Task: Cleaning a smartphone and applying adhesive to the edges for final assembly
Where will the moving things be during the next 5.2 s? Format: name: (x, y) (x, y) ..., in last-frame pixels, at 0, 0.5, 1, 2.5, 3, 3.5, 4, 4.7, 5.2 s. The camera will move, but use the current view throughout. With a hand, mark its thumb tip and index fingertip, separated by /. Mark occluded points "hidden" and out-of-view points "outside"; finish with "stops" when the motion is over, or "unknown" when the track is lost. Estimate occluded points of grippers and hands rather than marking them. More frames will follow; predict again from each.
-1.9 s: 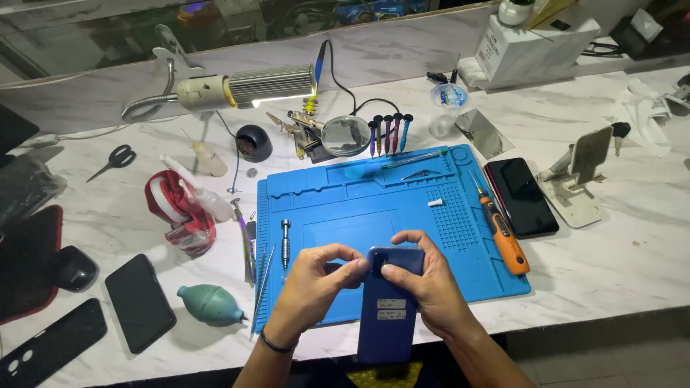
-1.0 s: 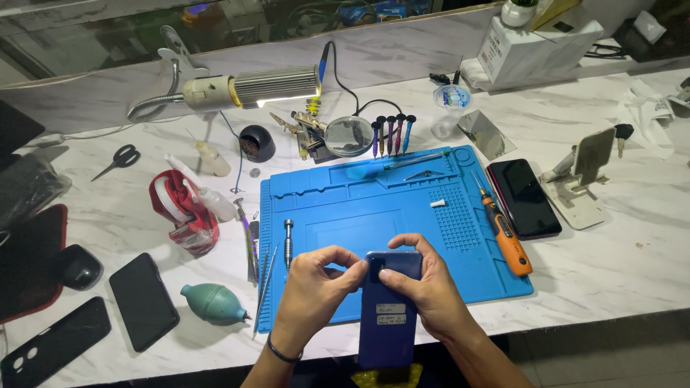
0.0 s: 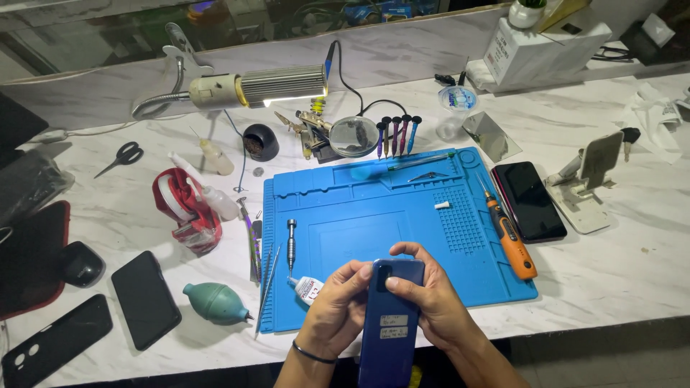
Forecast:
blue smartphone: (392, 321) (395, 316) (386, 261) (406, 237) (403, 237) (402, 237) (401, 237) (412, 236) (422, 236)
piece of clear tape: hidden hidden hidden hidden (184, 238) (196, 229) (185, 227) hidden hidden
left hand: (368, 268)/(374, 273) (379, 279)/(384, 259) (349, 279)/(318, 236) (180, 227)/(180, 230) (168, 234)/(176, 246) (187, 229)/(184, 227) (185, 236)/(174, 221) (350, 311)/(323, 266) (389, 306)/(320, 256)
right hand: (388, 281)/(392, 252) (394, 276)/(400, 248) (430, 238)/(436, 229) (415, 253)/(405, 231) (411, 252)/(401, 230) (410, 250)/(401, 228) (413, 252)/(402, 228) (424, 255)/(406, 227) (408, 276)/(407, 236)

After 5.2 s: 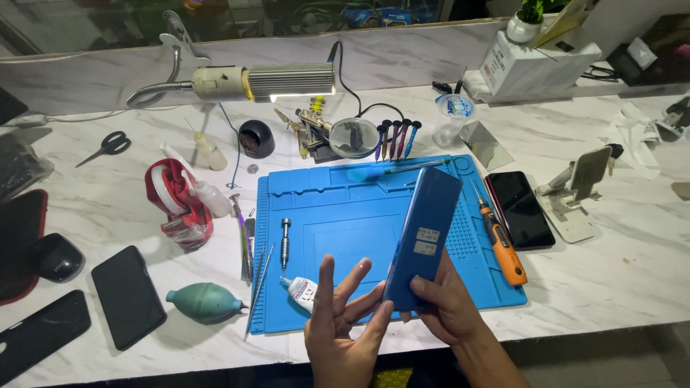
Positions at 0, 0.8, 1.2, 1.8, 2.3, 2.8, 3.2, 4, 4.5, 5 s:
blue smartphone: (424, 239) (433, 241) (429, 242) (419, 246) (423, 248) (420, 253) (408, 262) (352, 253) (363, 266) (366, 266)
left hand: (392, 309)/(325, 256) (390, 315)/(333, 281) (387, 315)/(352, 309) (375, 317)/(348, 312) (360, 279)/(373, 277) (381, 291)/(384, 304) (381, 304)/(408, 274) (364, 269)/(348, 237) (375, 275)/(361, 245) (377, 275)/(362, 243)
right hand: (411, 278)/(408, 239) (399, 277)/(400, 250) (393, 278)/(398, 256) (396, 283)/(394, 261) (397, 290)/(396, 261) (398, 294)/(393, 270) (396, 305)/(382, 283) (437, 250)/(399, 252) (393, 278)/(387, 249) (396, 278)/(398, 238)

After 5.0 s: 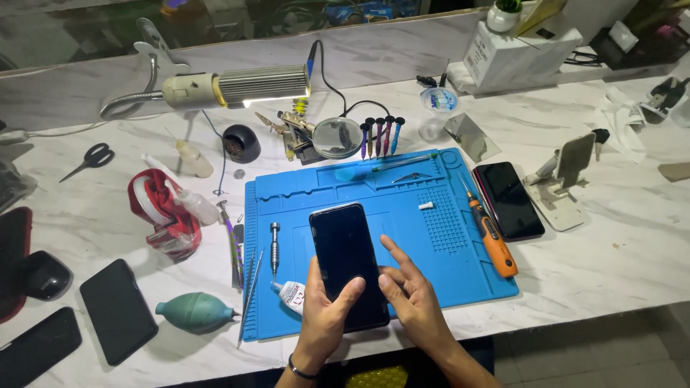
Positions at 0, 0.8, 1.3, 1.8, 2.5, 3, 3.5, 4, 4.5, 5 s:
blue smartphone: (349, 267) (347, 287) (345, 273) (355, 267) (351, 261) (349, 257) (408, 238) (416, 234) (404, 246) (346, 224)
left hand: (360, 276)/(345, 244) (345, 297)/(358, 270) (359, 282)/(343, 252) (371, 283)/(339, 243) (364, 270)/(310, 228) (347, 330)/(285, 238) outside outside outside (253, 276)/(265, 254)
right hand: (380, 278)/(382, 237) (367, 306)/(365, 265) (376, 293)/(372, 254) (372, 291)/(363, 259) (367, 299)/(368, 268) (361, 283)/(352, 253) (398, 267)/(386, 255) (403, 265)/(390, 256) (389, 280)/(378, 259) (346, 230)/(321, 219)

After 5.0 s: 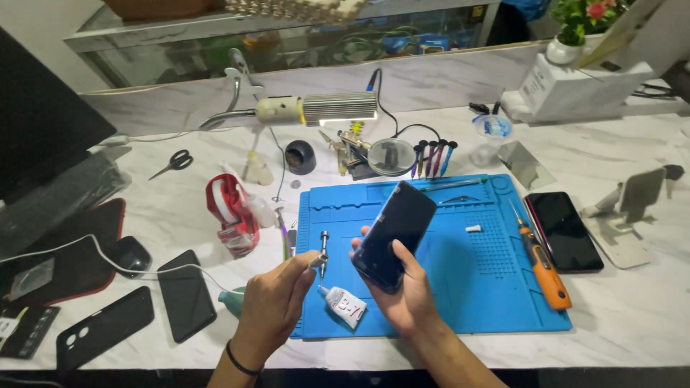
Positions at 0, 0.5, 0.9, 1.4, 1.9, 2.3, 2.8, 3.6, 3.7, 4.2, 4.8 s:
blue smartphone: (394, 236) (371, 239) (381, 236) (384, 233) (375, 244) (374, 244) (392, 230) (386, 245) (386, 245) (388, 247) (386, 251)
white charging cable: (108, 261) (152, 279) (153, 282) (160, 285) (163, 271) (162, 272) (165, 281) (173, 287) stops
left hand: (310, 272)/(321, 255) (344, 287)/(328, 312) (341, 289)/(324, 316) (344, 290)/(330, 317) (355, 282)/(346, 271) (355, 282)/(347, 275) (355, 292)/(356, 307) (358, 283)/(352, 241) (354, 278)/(351, 242) (357, 284)/(355, 245) (354, 281)/(353, 249)
right hand: (393, 241)/(370, 229) (376, 241)/(353, 227) (381, 242)/(359, 227) (381, 244)/(364, 224) (380, 245)/(351, 232) (377, 246)/(351, 232) (385, 243)/(368, 224) (376, 262)/(369, 237) (375, 263)/(367, 240) (375, 265)/(371, 241) (374, 269)/(368, 245)

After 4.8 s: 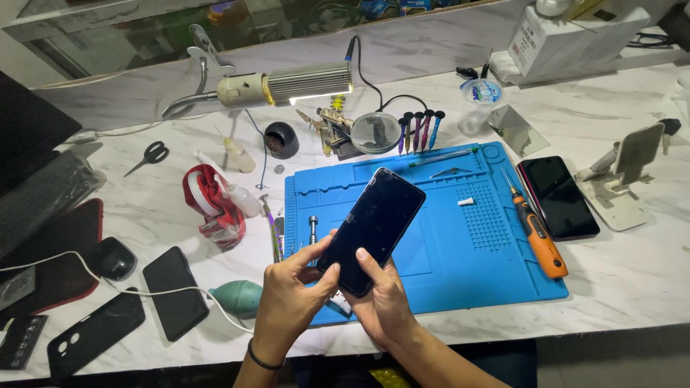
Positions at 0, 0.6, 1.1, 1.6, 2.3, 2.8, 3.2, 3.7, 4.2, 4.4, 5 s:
blue smartphone: (371, 232) (370, 233) (371, 235) (368, 234) (376, 230) (377, 229) (374, 235) (372, 234) (368, 253) (362, 259) (370, 257)
left hand: (338, 267)/(336, 233) (332, 266)/(338, 233) (330, 262)/(335, 237) (291, 269)/(282, 277) (326, 313)/(355, 286) (333, 321)/(340, 310) (346, 325)/(356, 305) (343, 316)/(351, 298) (338, 301)/(301, 243) (379, 296)/(325, 230) (386, 278)/(347, 219)
right hand: (359, 252)/(352, 227) (359, 252)/(349, 228) (358, 253)/(347, 230) (366, 245)/(342, 227) (366, 245)/(346, 224) (366, 251)/(354, 219) (362, 256)/(351, 224) (363, 255)/(351, 225) (357, 277)/(341, 250) (348, 294)/(357, 311) (361, 293)/(351, 288)

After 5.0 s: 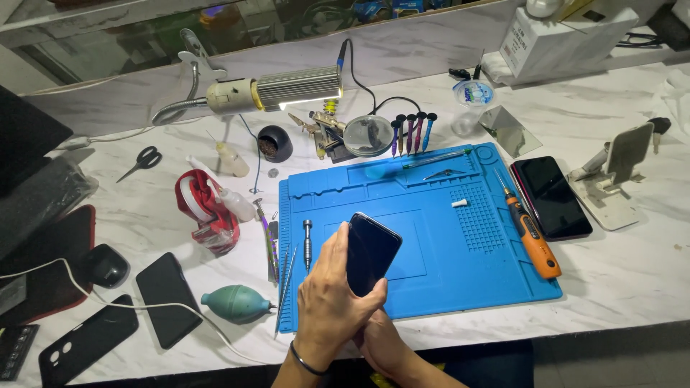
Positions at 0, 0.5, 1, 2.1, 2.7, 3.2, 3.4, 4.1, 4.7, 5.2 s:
blue smartphone: (367, 259) (357, 257) (364, 272) (377, 244) (370, 233) (351, 211) (332, 213) (368, 228) (344, 210) (336, 224)
white charging cable: (140, 307) (136, 307) (132, 306) (138, 296) (146, 293) (144, 296) (130, 298) (186, 279) (140, 285) (136, 282)
white glue tube: (314, 294) (314, 294) (314, 294) (314, 294) (314, 294) (314, 294) (320, 283) (469, 284) (432, 309) (536, 336)
left hand: (382, 280)/(343, 221) (372, 334)/(311, 256) (347, 333)/(324, 264) (369, 289)/(357, 221) (364, 263)/(355, 203) (342, 244)/(331, 179) (325, 249)/(310, 180) (356, 261)/(354, 208) (334, 245)/(334, 180) (330, 279)/(299, 204)
right hand: (358, 294)/(348, 290) (397, 259)/(337, 254) (421, 245)/(360, 252) (425, 225)/(377, 225) (529, 235)/(531, 230) (358, 303)/(360, 272) (305, 294)/(327, 257) (443, 312)/(429, 280) (502, 331)/(450, 310) (602, 357)/(540, 335)

